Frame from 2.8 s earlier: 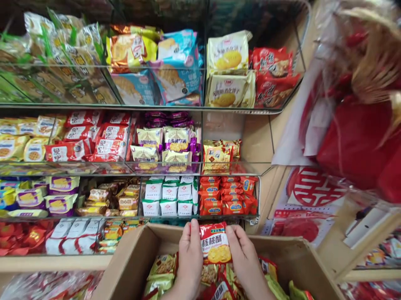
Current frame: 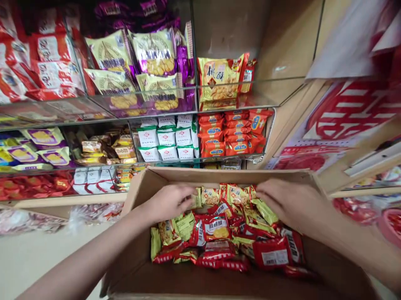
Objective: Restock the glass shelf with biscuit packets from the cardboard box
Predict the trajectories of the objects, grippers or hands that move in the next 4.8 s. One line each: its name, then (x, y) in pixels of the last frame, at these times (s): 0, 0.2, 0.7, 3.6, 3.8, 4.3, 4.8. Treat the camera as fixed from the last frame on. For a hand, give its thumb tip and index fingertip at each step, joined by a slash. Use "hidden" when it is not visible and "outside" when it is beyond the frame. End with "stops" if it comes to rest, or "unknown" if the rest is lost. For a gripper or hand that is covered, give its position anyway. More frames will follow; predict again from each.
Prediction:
red walnut biscuit packet: (216, 227) (216, 227) (226, 207) (245, 71) stops
red walnut biscuit packet: (222, 209) (222, 209) (222, 209) (222, 209) (222, 209) (222, 209) (231, 189)
left hand: (191, 200)/(196, 197) (210, 222)/(211, 218) (229, 214)/(224, 208) (188, 209)/(192, 211) (193, 220)/(198, 212) (203, 233)/(205, 224) (223, 182)/(220, 185)

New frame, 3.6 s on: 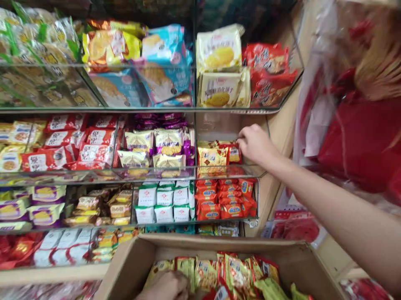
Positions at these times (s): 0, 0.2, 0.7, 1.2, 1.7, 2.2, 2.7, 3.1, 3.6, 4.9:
red walnut biscuit packet: (221, 293) (221, 293) (221, 293) (234, 272) (233, 274) (235, 271) (268, 227) (237, 146) (232, 153) (240, 166)
left hand: (183, 299)/outside outside outside (224, 261)/(222, 263) (214, 246)/(214, 258) (212, 240)/(213, 249) (187, 237)/(187, 225) (159, 228)/(160, 222) (153, 229)/(153, 226) (172, 259)/(176, 251)
right hand: (240, 143)/(240, 142) (257, 234)/(250, 225) outside (242, 260)/(241, 269) (247, 247)/(240, 254) (258, 249)/(245, 253) (281, 234)/(276, 210) (247, 143)/(245, 138) (230, 159)/(233, 148) outside

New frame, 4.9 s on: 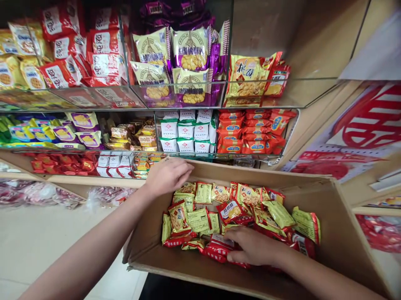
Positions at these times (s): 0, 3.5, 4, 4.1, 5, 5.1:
red walnut biscuit packet: (221, 245) (270, 67) (274, 72) stops
yellow biscuit packet: hidden hidden hidden (224, 194) (237, 185) (238, 184)
right hand: (228, 252)/(224, 245) (282, 44)/(280, 51) unknown

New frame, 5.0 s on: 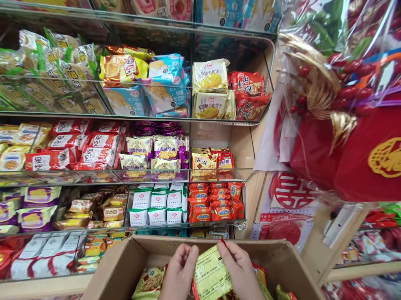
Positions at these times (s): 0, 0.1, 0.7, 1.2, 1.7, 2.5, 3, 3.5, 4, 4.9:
yellow biscuit packet: (212, 273) (212, 272) (225, 253) (188, 296) outside hidden hidden hidden hidden hidden
red walnut biscuit packet: hidden hidden outside outside outside (213, 264) (222, 253) (218, 259) (227, 158) (223, 162)
left hand: (200, 248)/(198, 260) (197, 246)/(198, 258) (195, 244)/(200, 267) (198, 267)/(198, 280) (191, 294)/(192, 280) (206, 253)/(207, 256) (208, 233)/(209, 249) (201, 239)/(204, 253) (160, 231)/(162, 232) (157, 237)/(159, 236)
right hand: (219, 244)/(220, 260) (222, 243)/(220, 256) (238, 244)/(238, 244) (226, 271)/(227, 283) outside (224, 247)/(220, 250) (240, 233)/(237, 248) (224, 259)/(222, 238) (234, 157)/(231, 149) (225, 174)/(224, 155)

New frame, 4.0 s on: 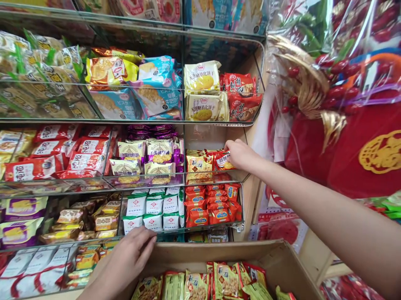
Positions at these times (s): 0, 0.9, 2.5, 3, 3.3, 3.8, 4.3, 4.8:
red walnut biscuit packet: hidden hidden hidden hidden hidden (227, 265) (215, 228) (215, 227)
right hand: (229, 158)/(226, 150) (222, 176)/(219, 156) unknown

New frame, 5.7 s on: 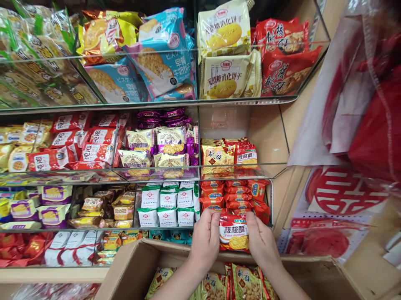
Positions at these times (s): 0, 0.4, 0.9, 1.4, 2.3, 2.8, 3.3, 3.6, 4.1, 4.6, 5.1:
red walnut biscuit packet: (233, 232) (231, 233) (232, 231) (290, 165) (245, 156) (242, 155) (248, 158) (251, 161) stops
left hand: (217, 214)/(220, 223) (213, 212)/(216, 225) (216, 212)/(217, 223) (212, 210)/(218, 218) (226, 221)/(225, 234) (228, 223)/(227, 236) (230, 224)/(230, 237) (234, 225)/(233, 237) (238, 252)/(240, 260) outside outside/(253, 286)
right hand: (248, 213)/(237, 222) (246, 216)/(239, 229) (247, 214)/(239, 222) (281, 174)/(286, 159) (245, 165)/(245, 150) (242, 171)/(242, 153) unknown

